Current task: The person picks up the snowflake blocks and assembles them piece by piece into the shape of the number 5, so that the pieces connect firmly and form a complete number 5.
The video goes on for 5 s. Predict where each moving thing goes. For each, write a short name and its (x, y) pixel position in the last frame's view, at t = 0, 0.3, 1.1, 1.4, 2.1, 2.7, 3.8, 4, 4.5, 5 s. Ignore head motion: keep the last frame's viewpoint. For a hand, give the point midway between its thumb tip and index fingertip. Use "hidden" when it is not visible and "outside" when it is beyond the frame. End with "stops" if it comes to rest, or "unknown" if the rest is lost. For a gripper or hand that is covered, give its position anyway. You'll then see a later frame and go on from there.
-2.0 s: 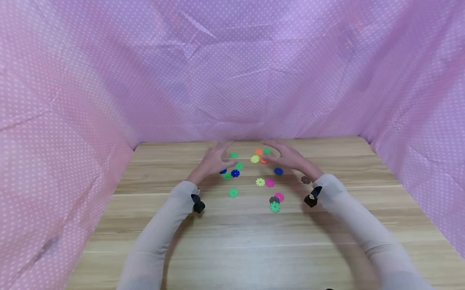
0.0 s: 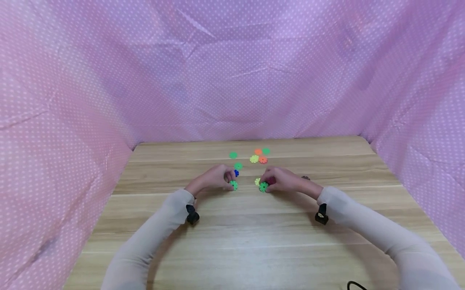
green snowflake block: (233, 185) (235, 184) (235, 182) (234, 182) (238, 165) (244, 155) (248, 154) stops
green snowflake block: (263, 187) (262, 186) (261, 185) (262, 183) (261, 166) (260, 155) stops
left hand: (232, 188) (233, 186) (234, 184) (234, 183) (238, 164) (244, 154) (247, 152) (248, 152) (250, 152) (251, 156)
right hand: (262, 189) (260, 188) (259, 187) (259, 185) (261, 167) (259, 156) stops

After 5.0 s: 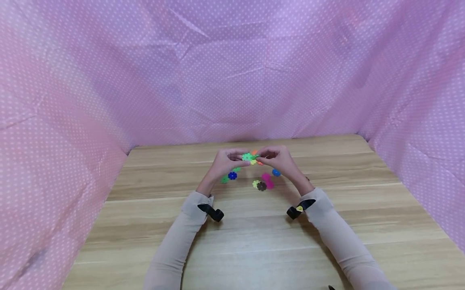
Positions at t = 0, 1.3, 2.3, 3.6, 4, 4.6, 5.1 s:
brown snowflake block: (262, 186) (262, 186) (259, 186) (261, 159) (261, 155) stops
right hand: (256, 158) (256, 166) (259, 188) (259, 158) (261, 155) stops

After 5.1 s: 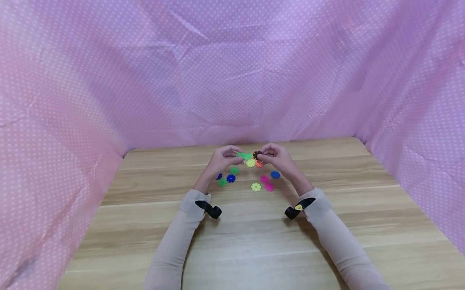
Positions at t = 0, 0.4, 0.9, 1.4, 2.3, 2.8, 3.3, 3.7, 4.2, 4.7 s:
left hand: (241, 156) (240, 156) (240, 156) (244, 156) (246, 156) (247, 154) (249, 155) (251, 157) (249, 154) (248, 153)
right hand: (258, 155) (256, 155) (257, 156) (258, 155) (257, 153) (257, 153) (257, 154) (256, 156) (264, 160) (275, 186)

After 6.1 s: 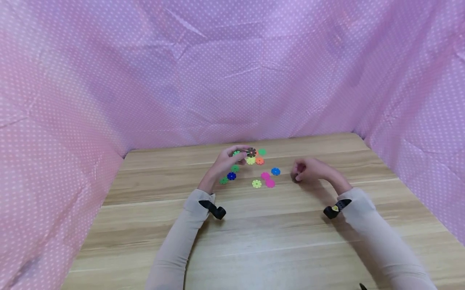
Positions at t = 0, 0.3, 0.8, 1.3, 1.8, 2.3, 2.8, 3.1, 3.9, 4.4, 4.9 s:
brown snowflake block: (296, 176) (276, 162) (263, 153) (258, 151) (255, 151) (253, 148) stops
left hand: (246, 151) (246, 151) (246, 151) (245, 149) (243, 147) (243, 143) (245, 141) (246, 143) (245, 145) (247, 148) (249, 148)
right hand: (296, 178) (274, 162) (261, 152) (257, 150) (255, 151) (252, 147) stops

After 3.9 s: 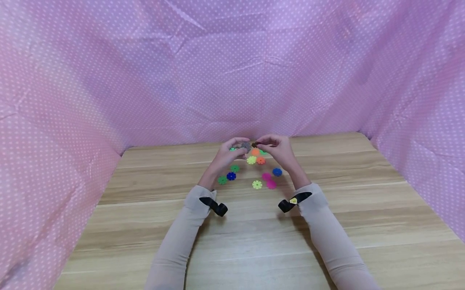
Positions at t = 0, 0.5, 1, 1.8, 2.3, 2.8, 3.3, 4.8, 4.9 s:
light blue snowflake block: (277, 172) (277, 172) (277, 172) (277, 172) (277, 172) (277, 172) (277, 172) (261, 147) (261, 146)
right hand: (256, 144) (255, 146) (255, 146) (260, 155) (275, 166) (276, 171) (277, 172) (261, 146) (261, 146)

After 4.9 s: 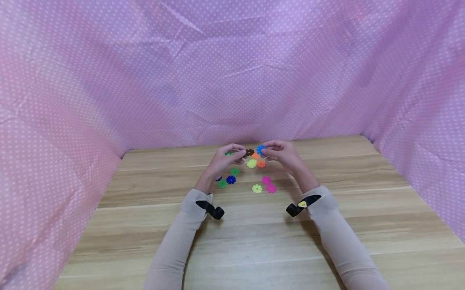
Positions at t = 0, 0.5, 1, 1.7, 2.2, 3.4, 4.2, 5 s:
green snowflake block: (228, 155) (230, 156) (230, 156) (231, 157) (231, 157) (231, 153) (234, 171) (229, 165)
brown snowflake block: hidden hidden hidden hidden hidden hidden (245, 163) (237, 154)
brown snowflake block: (249, 152) (251, 154) (250, 155) (251, 155) (252, 155) (250, 152) (250, 157) (241, 147)
light blue snowflake block: (261, 150) (260, 151) (258, 153) (259, 155) (260, 155) (257, 150) (254, 152) (244, 140)
left hand: (244, 151) (245, 153) (246, 155) (245, 155) (246, 154) (246, 153) (251, 155) (239, 143)
right hand: (261, 150) (259, 151) (258, 152) (258, 152) (259, 152) (258, 148) (255, 150) (253, 179)

